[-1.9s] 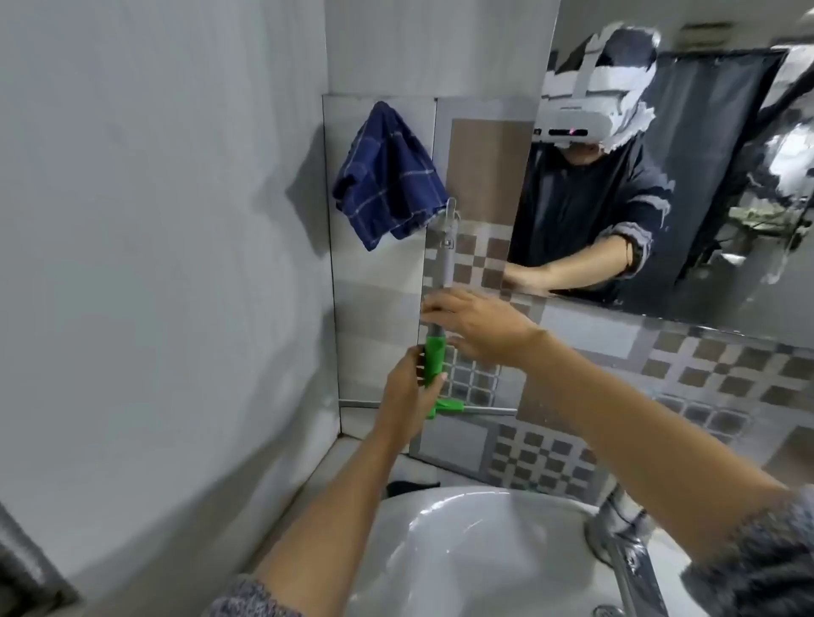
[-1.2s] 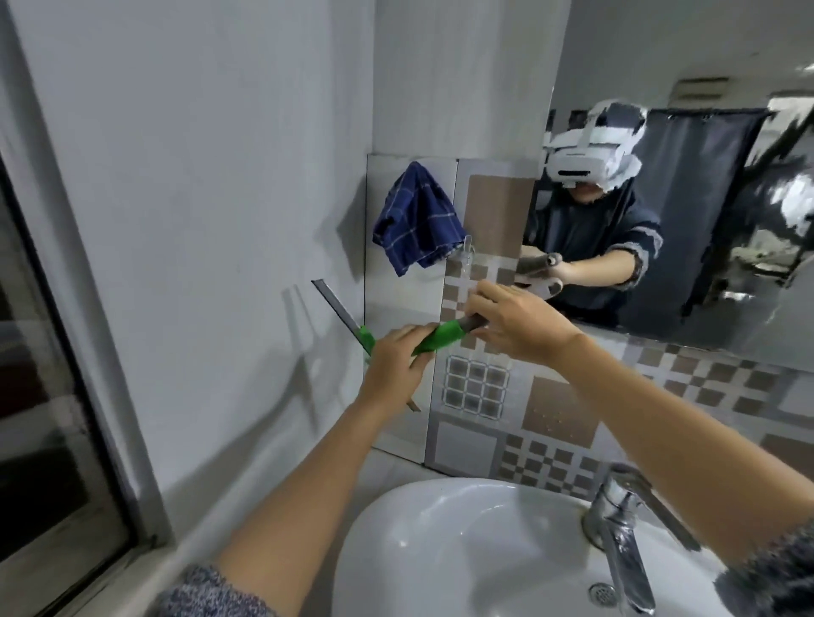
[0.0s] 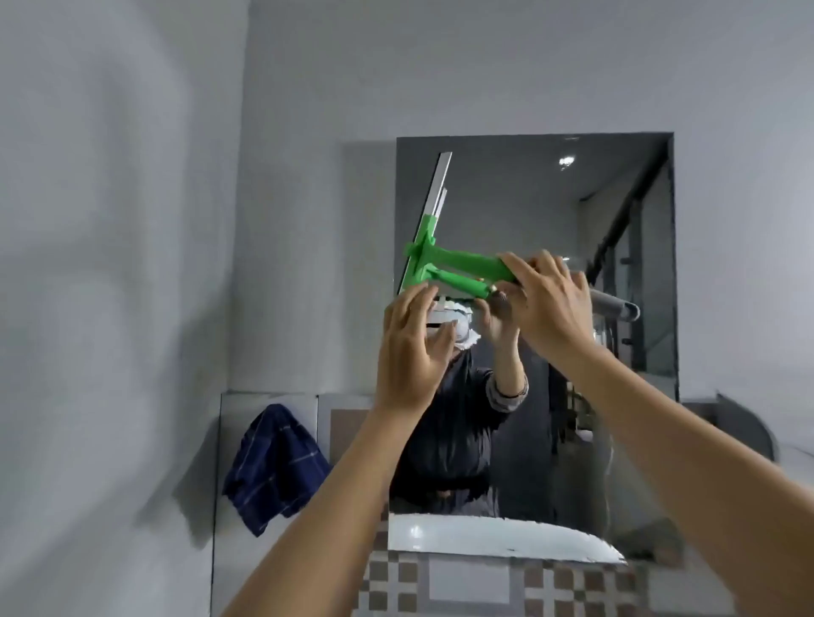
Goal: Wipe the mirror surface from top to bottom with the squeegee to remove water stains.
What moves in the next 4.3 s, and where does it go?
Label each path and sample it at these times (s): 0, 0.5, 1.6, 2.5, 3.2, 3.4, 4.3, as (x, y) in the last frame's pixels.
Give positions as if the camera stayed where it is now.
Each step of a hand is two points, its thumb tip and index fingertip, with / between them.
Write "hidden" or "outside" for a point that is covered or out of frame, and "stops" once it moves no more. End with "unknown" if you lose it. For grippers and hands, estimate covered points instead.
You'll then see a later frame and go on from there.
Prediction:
green and gray squeegee: (477, 265) (461, 221) (538, 224) (643, 234) (622, 268) (597, 275) (487, 308)
left hand: (452, 322)/(431, 289) (450, 393)/(417, 350) (456, 389)/(414, 345) (454, 391)/(411, 350) (448, 401)/(413, 350) (445, 404)/(414, 349) (427, 407)/(412, 355)
right hand: (505, 286)/(502, 257) (489, 228)/(482, 209) (569, 231)/(563, 214) (684, 256)/(674, 246) (604, 282)/(603, 308) (577, 283)/(576, 311) (467, 321)/(475, 343)

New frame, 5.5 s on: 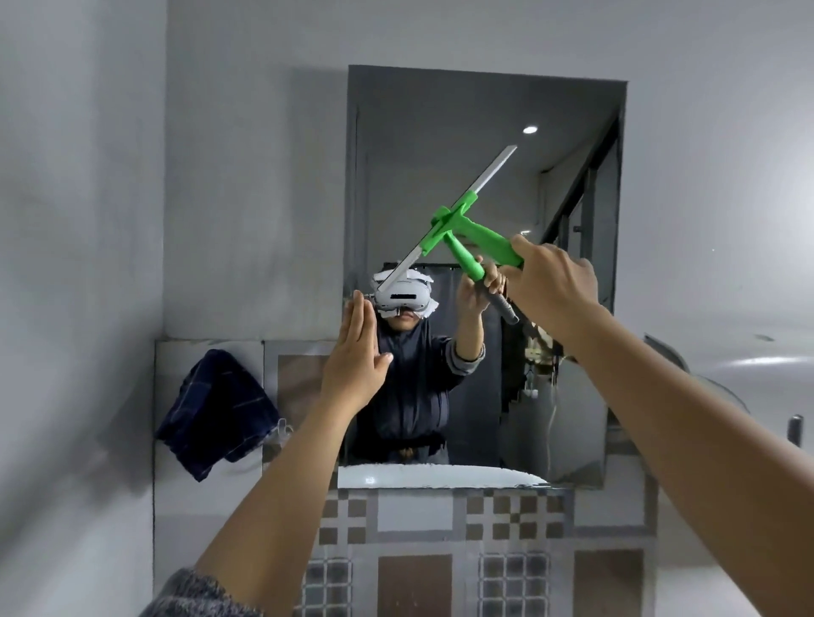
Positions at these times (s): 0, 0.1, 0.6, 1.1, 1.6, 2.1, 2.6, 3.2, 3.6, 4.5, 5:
green and gray squeegee: (490, 242) (507, 248) (568, 285) (585, 322) (519, 343) (441, 335) (425, 338) (443, 337) (472, 334) (588, 379) (524, 377)
left hand: (391, 346)/(363, 292) (391, 347)/(363, 291) (390, 350)/(364, 293) (392, 352)/(363, 296) (374, 355)/(362, 304) (366, 381)/(354, 327) (364, 382)/(354, 337) (364, 391)/(354, 343) (365, 392)/(355, 345) (371, 310)/(366, 271) (365, 276)/(373, 247)
right hand: (510, 260)/(511, 244) (528, 268)/(528, 250) (588, 312)/(589, 289) (592, 347)/(604, 335) (500, 345)/(493, 373) (419, 338)/(418, 365) (403, 357)/(418, 369) (432, 366)/(457, 359) (474, 360)/(494, 343) (587, 413)/(606, 399) (496, 392)/(500, 408)

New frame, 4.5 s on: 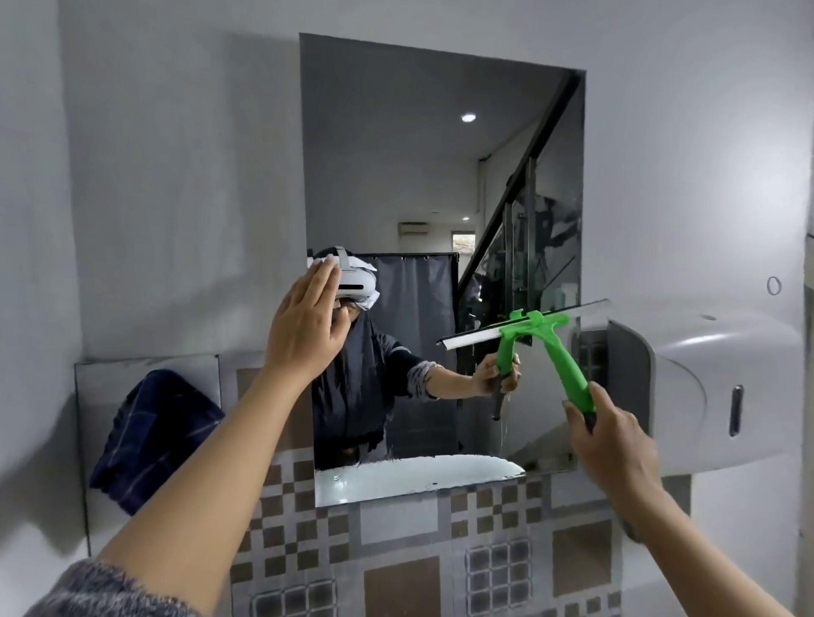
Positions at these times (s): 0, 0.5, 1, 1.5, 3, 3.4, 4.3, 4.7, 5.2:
green and gray squeegee: (567, 369) (508, 372) (434, 393) (403, 420) (557, 433) (560, 452) (494, 487) (436, 513) (416, 535)
left hand: (341, 312)/(333, 269) (334, 275)/(340, 243) (320, 279)/(332, 249) (323, 291)/(327, 252) (344, 343)/(332, 305) (345, 348)/(333, 305) (339, 357)/(331, 308) (332, 364)/(328, 316) (328, 382)/(325, 336)
right hand: (569, 403)/(584, 388) (481, 390)/(485, 406) (408, 407)/(413, 421) (375, 441)/(387, 449) (571, 457)/(575, 419) (567, 484)/(572, 458) (480, 501)/(476, 508) (412, 534)/(415, 539) (398, 571)/(412, 557)

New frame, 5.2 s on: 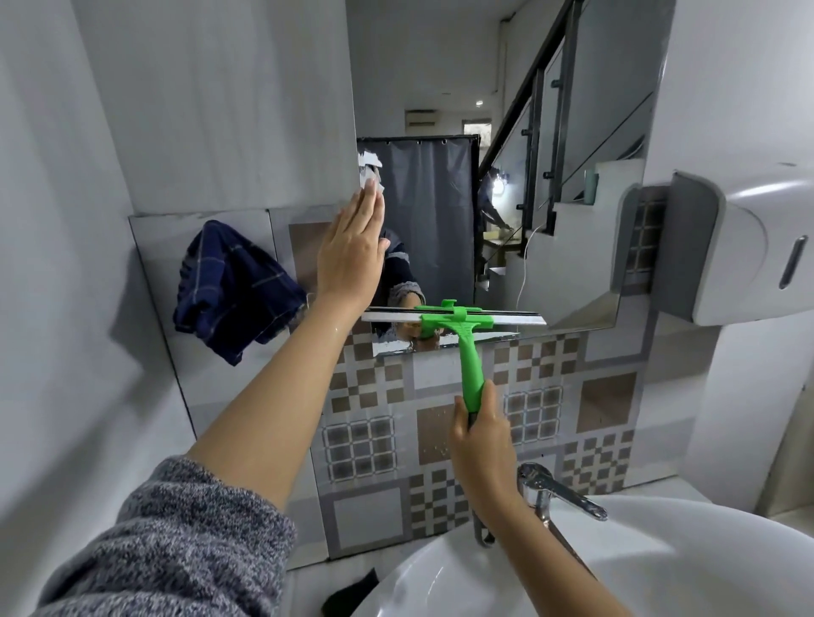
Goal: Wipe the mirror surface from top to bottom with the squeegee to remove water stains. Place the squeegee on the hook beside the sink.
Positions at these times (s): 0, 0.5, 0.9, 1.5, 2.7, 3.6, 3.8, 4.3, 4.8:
green and gray squeegee: (472, 373) (472, 389) (475, 405) (546, 396) (354, 428) (320, 473) (321, 470) (324, 454) (334, 451)
left hand: (381, 238)/(376, 186) (384, 254)/(377, 205) (383, 271)/(376, 223) (525, 372)/(529, 331) (353, 472)/(333, 431) (331, 504)/(305, 459) (332, 500)/(307, 455) (338, 480)/(316, 443) (228, 362)/(182, 338)
right hand: (457, 399)/(468, 390) (465, 421)/(481, 395) (472, 437)/(487, 411) (553, 422)/(553, 385) (366, 394)/(400, 329) (319, 453)/(326, 389) (320, 452)/(325, 390) (324, 444)/(325, 388) (313, 333)/(307, 296)

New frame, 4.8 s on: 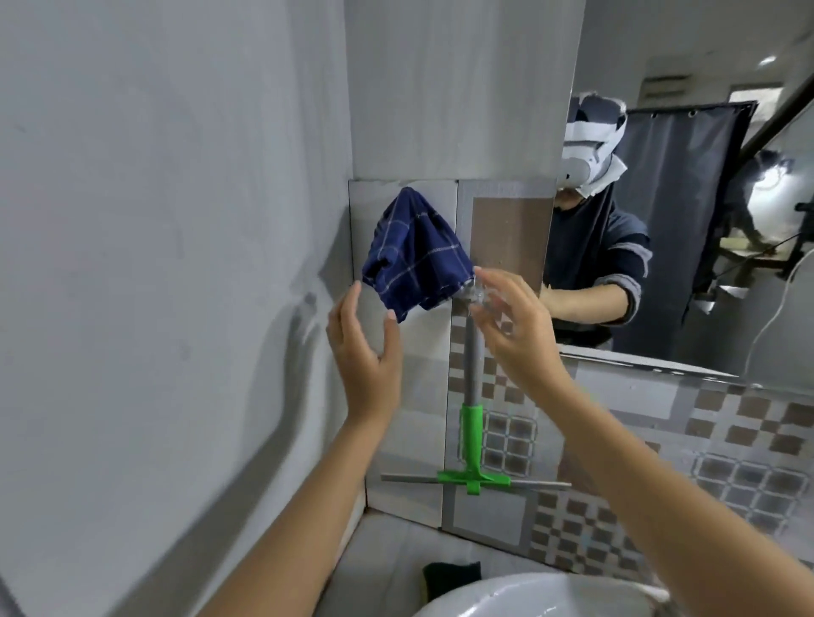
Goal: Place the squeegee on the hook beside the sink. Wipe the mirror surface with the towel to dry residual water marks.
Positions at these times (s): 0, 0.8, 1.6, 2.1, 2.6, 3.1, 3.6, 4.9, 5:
navy checked towel: (415, 254) (398, 235) (737, 253) outside outside outside outside outside outside
left hand: (392, 318)/(363, 288) (363, 175)/(373, 158) (756, 128)/(795, 88) outside outside outside outside (678, 22)/outside (673, 39)/outside
right hand: (472, 310)/(475, 272) (418, 174)/(407, 172) outside outside outside outside outside outside outside

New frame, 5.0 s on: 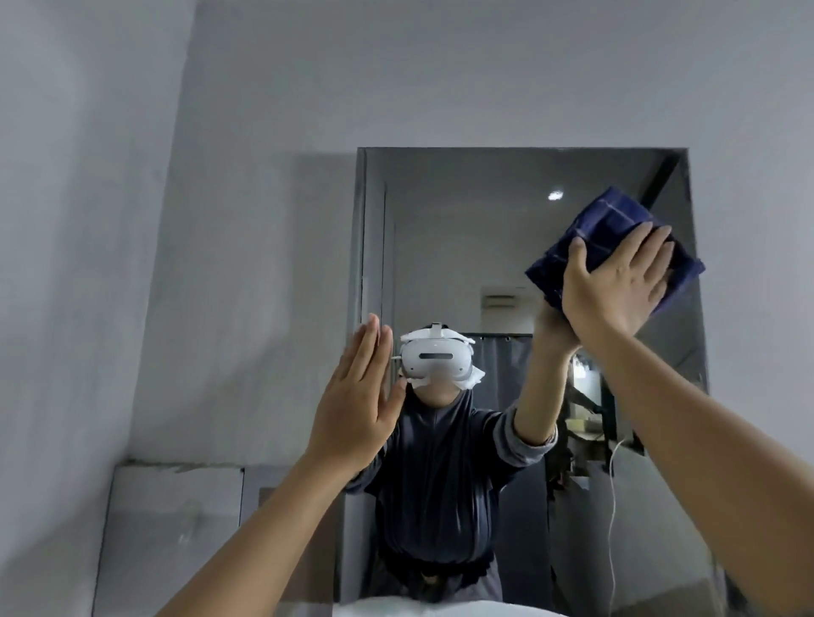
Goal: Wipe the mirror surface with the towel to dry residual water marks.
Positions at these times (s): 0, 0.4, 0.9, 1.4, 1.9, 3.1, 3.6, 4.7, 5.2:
navy checked towel: (613, 260) (415, 273) (610, 314) (534, 379) (420, 398) (442, 477) (669, 549) outside outside
left hand: (405, 375)/(387, 323) (396, 439)/(375, 385) (396, 441)/(376, 386) (386, 491)/(355, 433) (377, 515)/(342, 455) (382, 586)/(342, 523) (368, 556)/(348, 499) (367, 481)/(363, 433) (370, 476)/(362, 430)
right hand: (580, 236)/(655, 219) (376, 276)/(398, 215) (575, 319)/(608, 259) (494, 360)/(564, 342) (410, 435)/(388, 370) (431, 514)/(401, 453) (638, 538)/(711, 517) outside/(507, 583) outside

